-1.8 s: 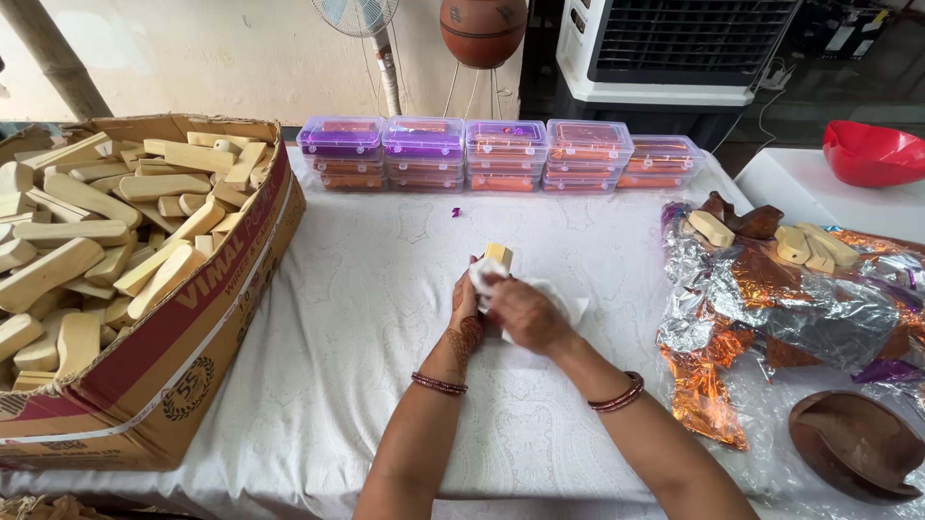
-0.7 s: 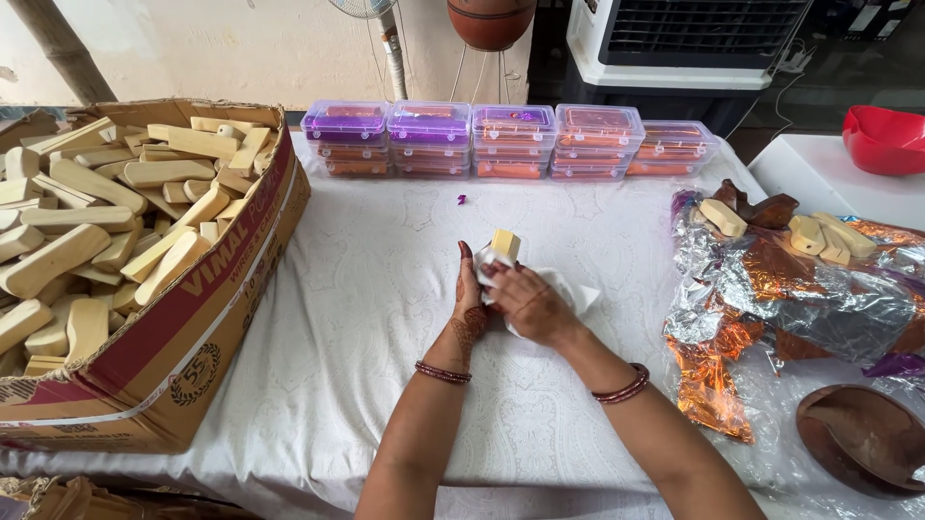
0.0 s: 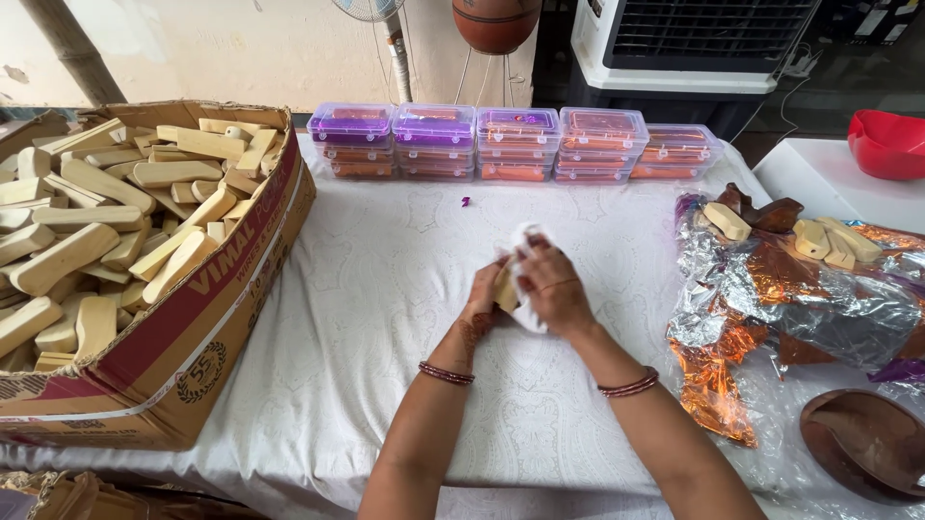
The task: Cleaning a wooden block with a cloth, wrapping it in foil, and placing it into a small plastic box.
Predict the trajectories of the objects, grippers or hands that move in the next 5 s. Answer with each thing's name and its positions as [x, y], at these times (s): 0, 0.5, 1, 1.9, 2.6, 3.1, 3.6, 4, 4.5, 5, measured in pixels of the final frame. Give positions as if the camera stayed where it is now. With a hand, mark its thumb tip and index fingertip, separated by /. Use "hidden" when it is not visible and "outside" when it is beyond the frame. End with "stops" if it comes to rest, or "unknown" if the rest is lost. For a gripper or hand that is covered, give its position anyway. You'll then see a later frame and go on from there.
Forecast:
pair of pale wooden blocks: [506, 285] [515, 282] [504, 245] [509, 268] [512, 256] [491, 240] [500, 250] [494, 250] [487, 250] [518, 277]
white cloth: [529, 277] [535, 275] [531, 287] [533, 272] [523, 292] [531, 283] [539, 291] [523, 275] [547, 293] [545, 295]
left hand: [503, 259]/[517, 257] [508, 257]/[530, 264] [472, 252]/[498, 244] [509, 267]/[511, 248] [492, 266]/[503, 252] [470, 257]/[491, 246] [482, 257]/[491, 244] [504, 268]/[522, 260] [464, 259]/[470, 245] [511, 290]/[509, 256]
right hand: [516, 273]/[515, 257] [522, 277]/[529, 238] [495, 299]/[494, 286] [539, 267]/[532, 251] [516, 295]/[513, 287] [485, 314]/[481, 279] [506, 293]/[504, 281] [518, 273]/[515, 250] [503, 297]/[487, 284] [531, 294]/[541, 275]

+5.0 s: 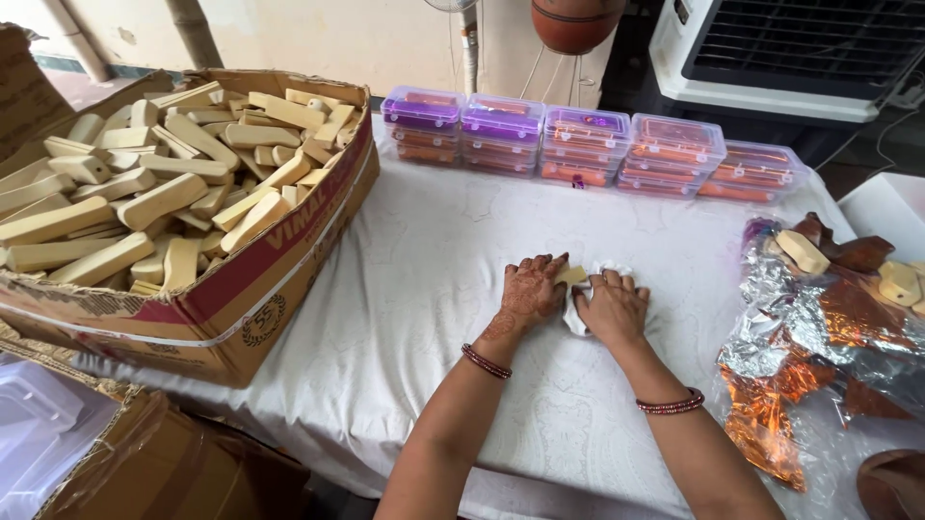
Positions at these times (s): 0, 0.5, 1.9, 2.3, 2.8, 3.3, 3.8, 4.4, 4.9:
pair of pale wooden blocks: [571, 276] hidden [580, 289] hidden hidden hidden [586, 287] [571, 291] [592, 285]
white cloth: [596, 298] [583, 283] [611, 272] [571, 279] [600, 285] [584, 262] [609, 247] [590, 250] [636, 259]
left hand: [562, 288]/[565, 253] [565, 296]/[563, 234] [570, 312]/[561, 235] [568, 308]/[556, 231] [571, 300]/[551, 233] [581, 306]/[575, 241] [578, 310]/[554, 232] stops
right hand: [582, 295]/[594, 278] [564, 284]/[563, 260] [616, 281]/[620, 265] [583, 289]/[582, 272] [571, 285]/[564, 260] [594, 265]/[580, 252] [617, 269]/[613, 258] [595, 263]/[588, 260] [627, 281]/[624, 275]

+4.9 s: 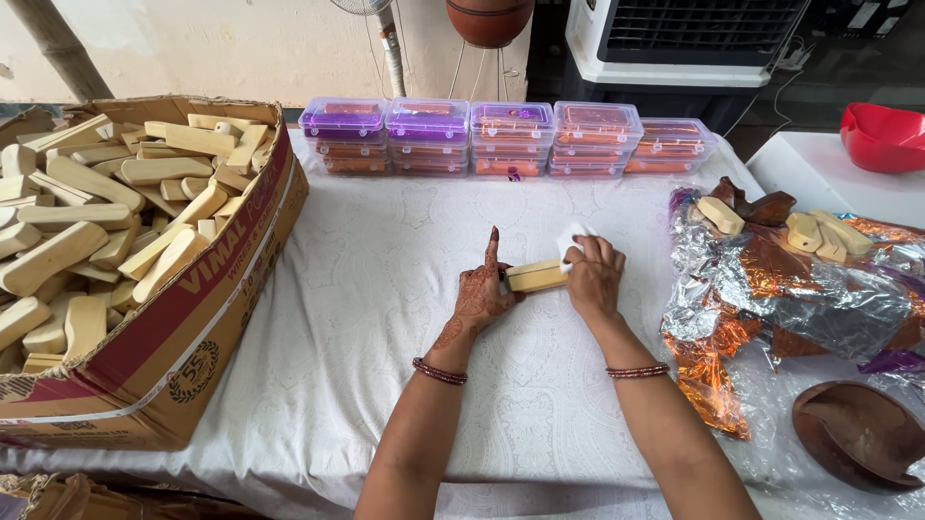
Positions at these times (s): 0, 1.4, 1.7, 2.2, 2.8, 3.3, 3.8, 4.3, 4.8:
pair of pale wooden blocks: [536, 276] hidden [527, 277] [528, 277] [517, 283] [512, 250] [525, 256] [525, 264] [523, 274]
white cloth: [574, 244] [516, 269] [554, 240] [552, 262] [528, 273] [541, 233] [572, 216] [562, 228] [544, 241]
left hand: [524, 301]/[489, 229] [514, 300]/[486, 229] [521, 299]/[487, 229] [521, 299]/[489, 230] [524, 302]/[513, 235] [503, 248]/[506, 232] [497, 259]/[513, 246] [499, 257]/[514, 249] [510, 261]/[527, 258]
right hand: [568, 267]/[565, 261] [515, 276]/[513, 260] [554, 255]/[558, 242] [554, 262]/[553, 254] [532, 275]/[533, 259] [543, 248]/[538, 233] [573, 237]/[571, 218] [561, 241]/[562, 222] [546, 250]/[546, 227]

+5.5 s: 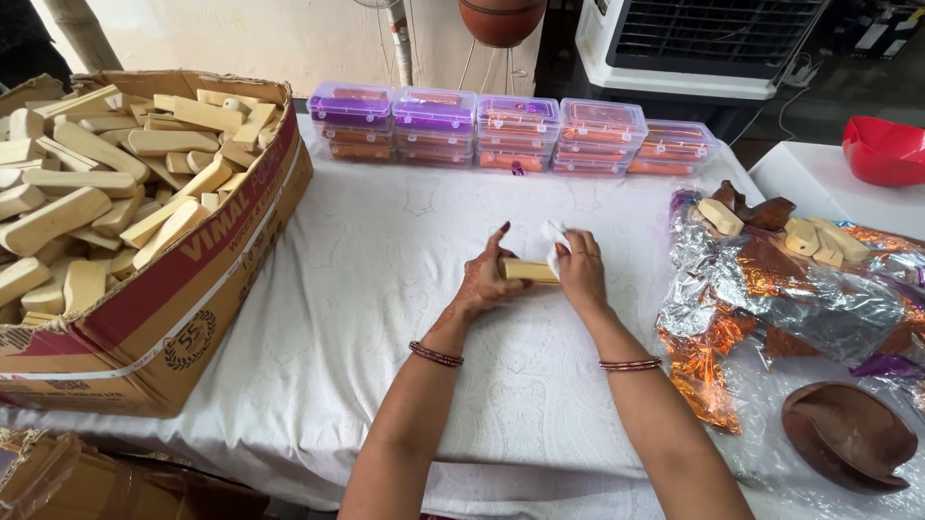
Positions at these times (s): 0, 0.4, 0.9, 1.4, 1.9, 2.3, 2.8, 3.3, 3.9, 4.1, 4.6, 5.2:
pair of pale wooden blocks: [530, 270] [508, 231] [500, 239] [492, 248] [556, 267] [518, 246] [522, 239] [513, 252] [514, 269] [527, 274] [532, 276] [537, 273]
white cloth: [556, 247] [490, 263] [514, 242] [525, 253] [561, 257] [534, 280] [543, 277] [544, 272] [534, 267] [553, 272] [557, 265] [568, 255]
left hand: [530, 286]/[504, 223] [485, 236]/[503, 228] [496, 243]/[513, 238] [475, 242]/[487, 226] [555, 277]/[556, 246] [508, 241]/[504, 215] [526, 248]/[507, 213] [516, 251]/[500, 213] [521, 283]/[517, 254] [536, 292]/[521, 260] [526, 305]/[509, 233] [526, 299]/[519, 261]
right hand: [557, 244]/[561, 237] [494, 287]/[488, 258] [515, 268]/[512, 240] [532, 260]/[525, 246] [576, 237]/[558, 238] [544, 252]/[519, 258] [541, 269]/[535, 247] [534, 280]/[537, 249] [528, 261]/[532, 237] [555, 259]/[558, 250] [552, 262]/[558, 244] [565, 251]/[574, 239]

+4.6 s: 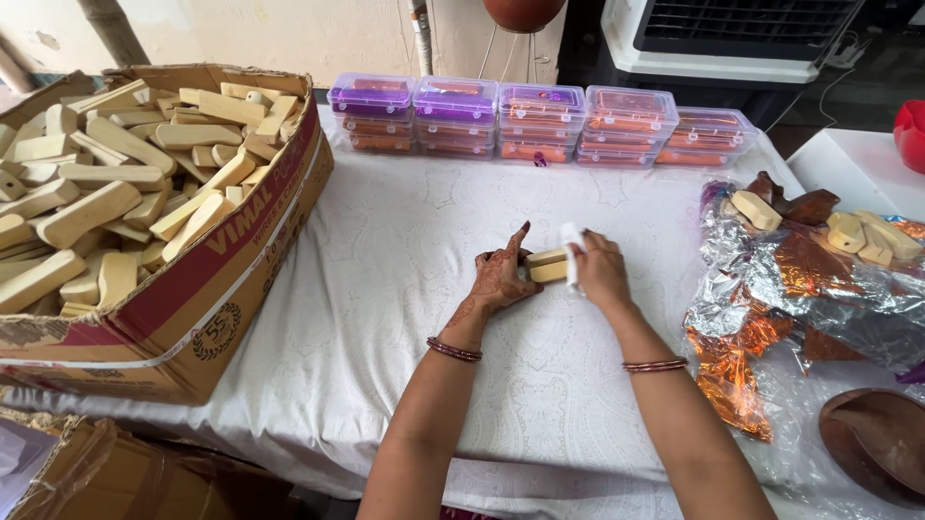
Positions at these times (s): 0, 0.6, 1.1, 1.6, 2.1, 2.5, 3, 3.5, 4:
white cloth: [574, 256] [585, 245] [580, 252] [565, 246] [548, 255] [575, 238] [583, 228] [552, 234] [535, 242]
left hand: [541, 295]/[524, 222] [541, 289]/[535, 250] [542, 289]/[532, 254] [538, 291]/[529, 257] [536, 292]/[526, 258] [551, 276]/[545, 243] [542, 259]/[560, 253] [535, 249]/[551, 257] [552, 286]/[539, 266]
right hand: [568, 252]/[575, 234] [582, 241]/[592, 229] [570, 243]/[574, 236] [564, 242]/[572, 239] [543, 252]/[551, 239] [576, 235]/[579, 228] [585, 225]/[586, 211] [541, 252]/[542, 224] [539, 254]/[543, 242]

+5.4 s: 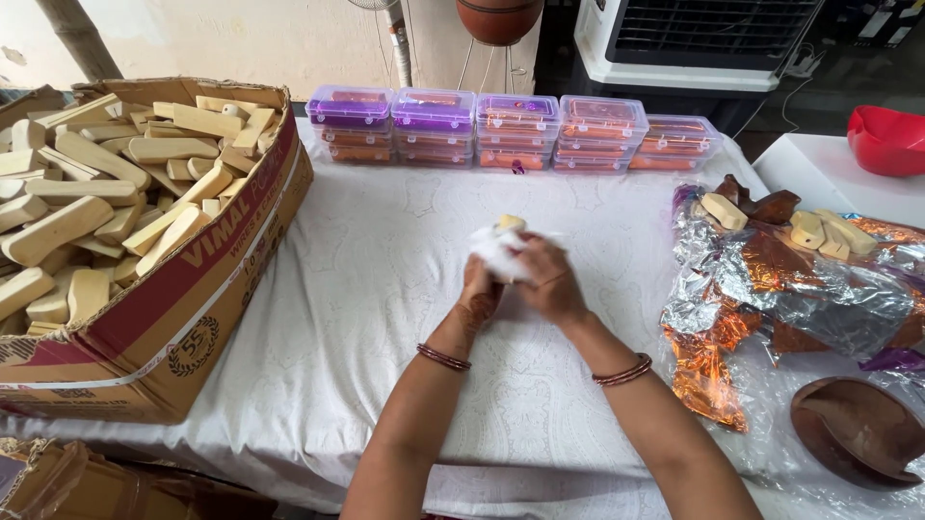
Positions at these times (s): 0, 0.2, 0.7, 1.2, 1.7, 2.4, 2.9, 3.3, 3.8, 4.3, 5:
pair of pale wooden blocks: [510, 227] [513, 227] hidden hidden hidden hidden hidden [530, 268] [518, 272] stops
white cloth: [504, 253] [489, 254] [518, 261] [514, 266] [524, 257] [528, 270] [516, 259] [558, 258] [530, 259] stops
left hand: [484, 245]/[499, 233] [491, 238]/[507, 239] [531, 292]/[519, 261] [513, 286]/[493, 223] [520, 290]/[504, 226] [512, 292]/[491, 219] [508, 271]/[507, 243] [527, 297]/[502, 224] [523, 297]/[497, 224] stops
right hand: [508, 270]/[506, 249] [489, 281]/[490, 240] [522, 264]/[525, 245] [516, 272]/[522, 266] [513, 270]/[511, 250] [519, 271]/[514, 271] [511, 271]/[503, 270] [568, 252]/[560, 249] [541, 262]/[534, 264] [521, 266]/[512, 267] [536, 263]/[527, 259]

